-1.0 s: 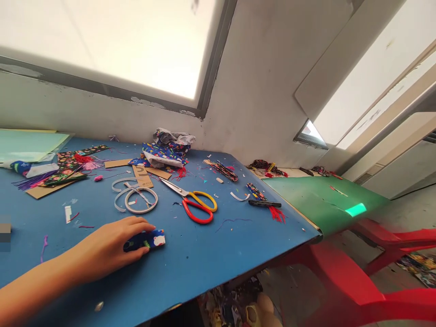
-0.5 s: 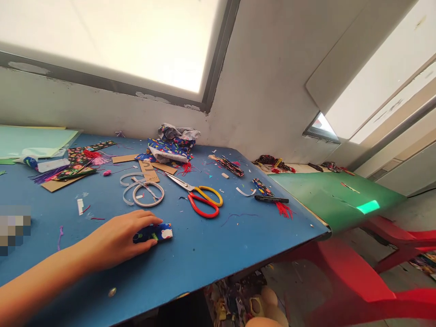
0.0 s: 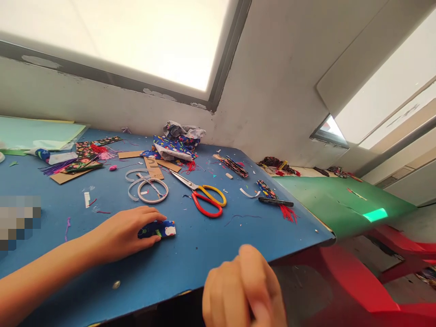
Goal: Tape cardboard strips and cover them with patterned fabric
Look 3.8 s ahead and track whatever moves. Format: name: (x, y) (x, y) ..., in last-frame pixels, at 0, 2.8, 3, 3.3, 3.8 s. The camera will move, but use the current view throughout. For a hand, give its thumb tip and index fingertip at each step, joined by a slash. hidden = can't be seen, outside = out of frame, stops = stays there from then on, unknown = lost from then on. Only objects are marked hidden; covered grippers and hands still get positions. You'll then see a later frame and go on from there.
cardboard strip with blue fabric on one side: (157, 230) (156, 227) (156, 223) (154, 218) (158, 209)
left hand: (159, 235)/(168, 220) (159, 232)/(165, 218) (158, 230)/(168, 215) (157, 223)/(166, 201) (156, 224)/(162, 206)

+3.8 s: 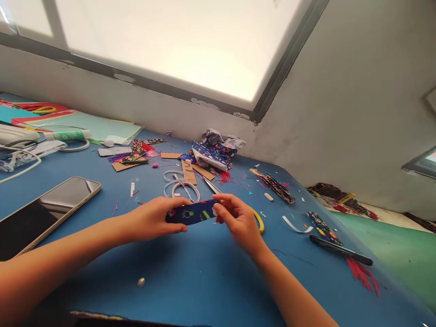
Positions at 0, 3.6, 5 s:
cardboard strip with blue fabric on one side: (193, 213) (176, 196) (176, 196)
blue patterned fabric piece with pale reverse: (210, 156) (209, 137) (192, 294)
left hand: (188, 229)/(194, 210) (201, 264)/(209, 227) (179, 202)/(181, 200)
right hand: (216, 206)/(212, 200) (222, 125)/(221, 123) (305, 216)/(270, 212)

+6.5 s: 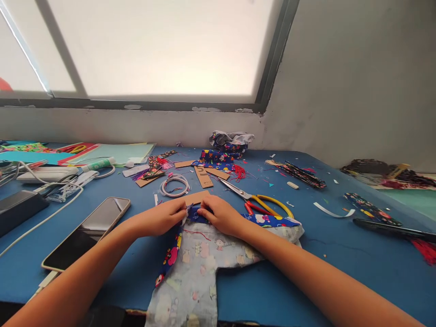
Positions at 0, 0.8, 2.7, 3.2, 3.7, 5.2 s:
blue patterned fabric piece with pale reverse: (201, 254) (195, 246) hidden hidden hidden outside
left hand: (188, 207)/(181, 216) (170, 194)/(173, 197) unknown
right hand: (198, 210)/(204, 214) (192, 225)/(198, 216) unknown

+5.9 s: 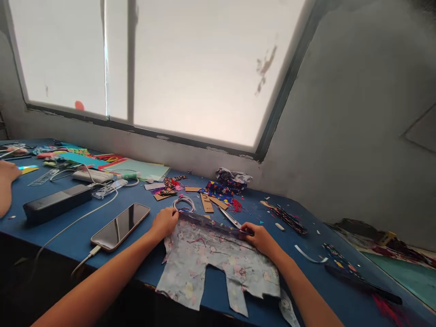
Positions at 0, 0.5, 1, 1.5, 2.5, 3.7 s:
cardboard strip with blue fabric on one side: hidden hidden (191, 217) (177, 215) (235, 251) (235, 275)
blue patterned fabric piece with pale reverse: (215, 253) (212, 255) (220, 256) (223, 257) (223, 248) (223, 248)
left hand: (180, 214)/(178, 211) (177, 209)/(174, 207) (179, 212)/(177, 209) (183, 218)/(179, 215) (240, 315)/(242, 311) (232, 309)/(235, 307)
right hand: (239, 235)/(240, 234) (234, 235)/(234, 230) (237, 232)/(237, 229) (238, 234)/(238, 228) (244, 245)/(238, 234) (241, 266)/(236, 243)

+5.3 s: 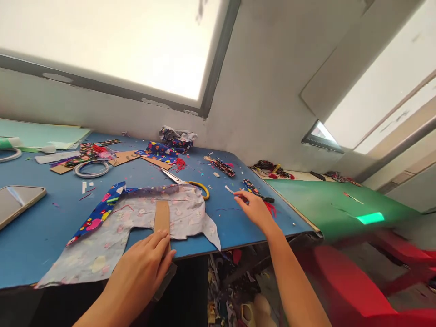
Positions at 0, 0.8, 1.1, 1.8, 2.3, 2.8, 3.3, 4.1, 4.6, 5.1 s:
cardboard strip with blue fabric on one side: (162, 219) (163, 224) (163, 225) (163, 226) (164, 224) (164, 226) stops
black marker pen: (265, 198) (260, 194) (252, 185) (237, 172) (182, 191) (176, 194) (179, 217) (170, 186) (172, 190) (186, 186)
left hand: (173, 250)/(173, 237) (172, 256)/(172, 244) (172, 259)/(173, 246) (171, 259)/(172, 246) (170, 256)/(172, 248) (168, 256)/(171, 251) (162, 251)/(170, 252) (160, 254)/(166, 255) stops
right hand: (237, 198)/(234, 197) (258, 191)/(254, 188) (250, 185)/(246, 184) (233, 175)/(236, 170) (173, 198)/(175, 195) (169, 201)/(171, 197) (171, 223)/(171, 219) (162, 189)/(168, 186) (164, 195)/(170, 191) (176, 190)/(182, 188)

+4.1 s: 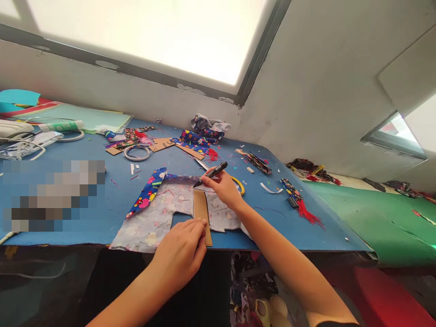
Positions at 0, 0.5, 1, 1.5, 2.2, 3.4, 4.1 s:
cardboard strip with blue fabric on one side: (201, 212) (202, 213) (201, 212) (200, 211) (197, 204) (183, 194) (152, 167)
black marker pen: (211, 174) (212, 178) (228, 176) (205, 180) (209, 210) (266, 197) (266, 195)
left hand: (202, 237)/(207, 239) (203, 237)/(207, 240) (203, 236)/(207, 239) (203, 239)/(211, 229) (202, 249)/(209, 236) (187, 201)/(181, 178) (204, 254)/(208, 240)
right hand: (202, 176)/(207, 173) (203, 181)/(207, 178) (216, 178)/(221, 176) (195, 186)/(198, 182) (196, 217)/(199, 212) (276, 197)/(264, 189) (282, 189)/(283, 188)

